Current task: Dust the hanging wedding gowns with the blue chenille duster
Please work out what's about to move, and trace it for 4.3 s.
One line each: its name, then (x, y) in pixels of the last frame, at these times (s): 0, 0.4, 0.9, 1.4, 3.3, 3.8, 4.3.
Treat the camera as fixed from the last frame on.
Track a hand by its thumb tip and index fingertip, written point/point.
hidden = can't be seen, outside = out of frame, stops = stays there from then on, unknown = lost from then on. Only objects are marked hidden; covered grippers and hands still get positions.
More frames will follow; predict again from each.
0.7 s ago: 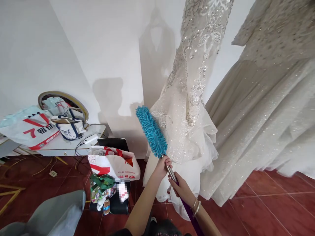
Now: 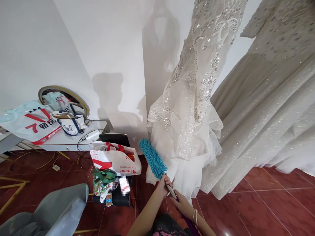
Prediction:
blue chenille duster with purple handle: (159, 170) (158, 149) (163, 159) (150, 164) (225, 154) (233, 144) (227, 158)
left hand: (169, 174)/(166, 175) (168, 159)/(165, 157) (172, 168)/(169, 167) (161, 170)/(157, 170) unknown
right hand: (171, 196)/(172, 197) (170, 181)/(169, 180) (170, 186)/(171, 188) (161, 193)/(161, 193) (256, 206)/(241, 198) (241, 172)/(235, 175) unknown

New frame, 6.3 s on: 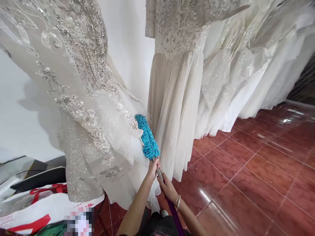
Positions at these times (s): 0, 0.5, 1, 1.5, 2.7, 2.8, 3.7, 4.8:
blue chenille duster with purple handle: (152, 151) (167, 151) (194, 112) (196, 120) (203, 90) (200, 97) (180, 119) (176, 127)
left hand: (160, 158)/(159, 159) (177, 160)/(175, 161) (211, 122)/(208, 124) (209, 124)/(203, 125) (221, 94)/(216, 96) (216, 100)/(211, 101) (194, 123)/(191, 125) (186, 129)/(182, 130)
right hand: (156, 176)/(156, 179) (176, 180)/(174, 176) (209, 146)/(204, 140) (218, 141)/(213, 140) (221, 118)/(216, 115) (218, 122)/(213, 119) (203, 140)/(198, 137) (195, 142)/(191, 140)

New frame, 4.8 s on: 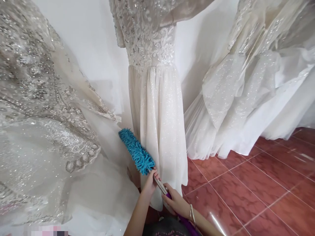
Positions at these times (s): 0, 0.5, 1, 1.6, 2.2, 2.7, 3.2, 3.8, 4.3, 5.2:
blue chenille duster with purple handle: (146, 165) (155, 176) (201, 152) (203, 117) (194, 133) (198, 108) (192, 116) (195, 132) (195, 108) (190, 132)
left hand: (158, 169)/(156, 169) (184, 171)/(182, 176) (222, 159)/(223, 162) (214, 126)/(210, 131) (201, 138)/(199, 142) (206, 119)/(203, 121) (199, 125)/(199, 129) (200, 136)/(198, 139) (208, 114)/(203, 117) (198, 134)/(196, 139)
right hand: (164, 195)/(161, 190) (197, 193)/(189, 187) (229, 178)/(219, 173) (226, 153)/(222, 153) (203, 152)/(207, 157) (218, 137)/(215, 138) (211, 145)/(208, 145) (203, 150)/(206, 153) unknown

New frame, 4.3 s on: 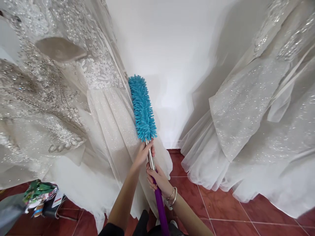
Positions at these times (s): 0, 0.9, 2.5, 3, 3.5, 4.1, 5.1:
blue chenille duster with purple handle: (146, 130) (157, 151) (155, 151) (179, 152) (221, 136) (230, 130) (223, 122)
left hand: (154, 141)/(155, 142) (163, 157)/(161, 161) (161, 155)/(158, 161) (186, 158)/(182, 162) (234, 145)/(229, 146) (242, 136)/(237, 137) unknown

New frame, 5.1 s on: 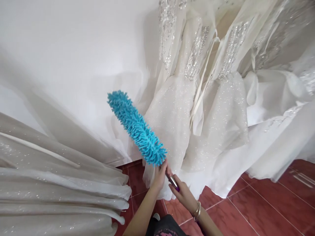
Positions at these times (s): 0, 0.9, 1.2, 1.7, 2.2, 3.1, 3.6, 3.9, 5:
blue chenille duster with purple handle: (155, 152) (170, 149) (162, 153) (215, 112) (210, 133) (224, 126) (206, 146) (198, 160) (201, 143)
right hand: (170, 185)/(170, 183) (186, 178)/(182, 173) (182, 179)/(178, 175) (222, 153)/(220, 151) (238, 159)/(231, 155) (244, 158)/(241, 156) (238, 169)/(231, 166) (233, 180)/(227, 178) (231, 167)/(224, 163)

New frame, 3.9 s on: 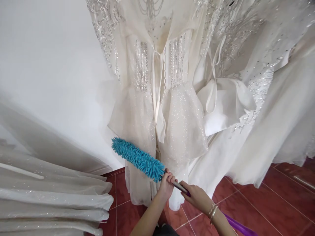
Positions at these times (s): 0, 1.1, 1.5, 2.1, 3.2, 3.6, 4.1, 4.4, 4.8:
blue chenille duster with purple handle: (156, 170) (155, 153) (146, 172) (172, 157) (227, 161) (228, 167) (225, 145) (223, 160) (218, 172)
left hand: (172, 173)/(168, 173) (172, 160)/(170, 161) (159, 174)/(156, 175) (196, 169)/(191, 179) (259, 162)/(250, 163) (267, 165)/(257, 168) (261, 153)/(256, 153) (255, 166)/(249, 165) (253, 172)/(243, 174)
right hand: (184, 192)/(180, 189) (180, 179)/(176, 174) (171, 192)/(167, 189) (193, 189)/(191, 188) (265, 179)/(252, 174) (268, 184)/(256, 179) (250, 172)/(243, 168) (253, 183)/(244, 176) (262, 190)/(247, 184)

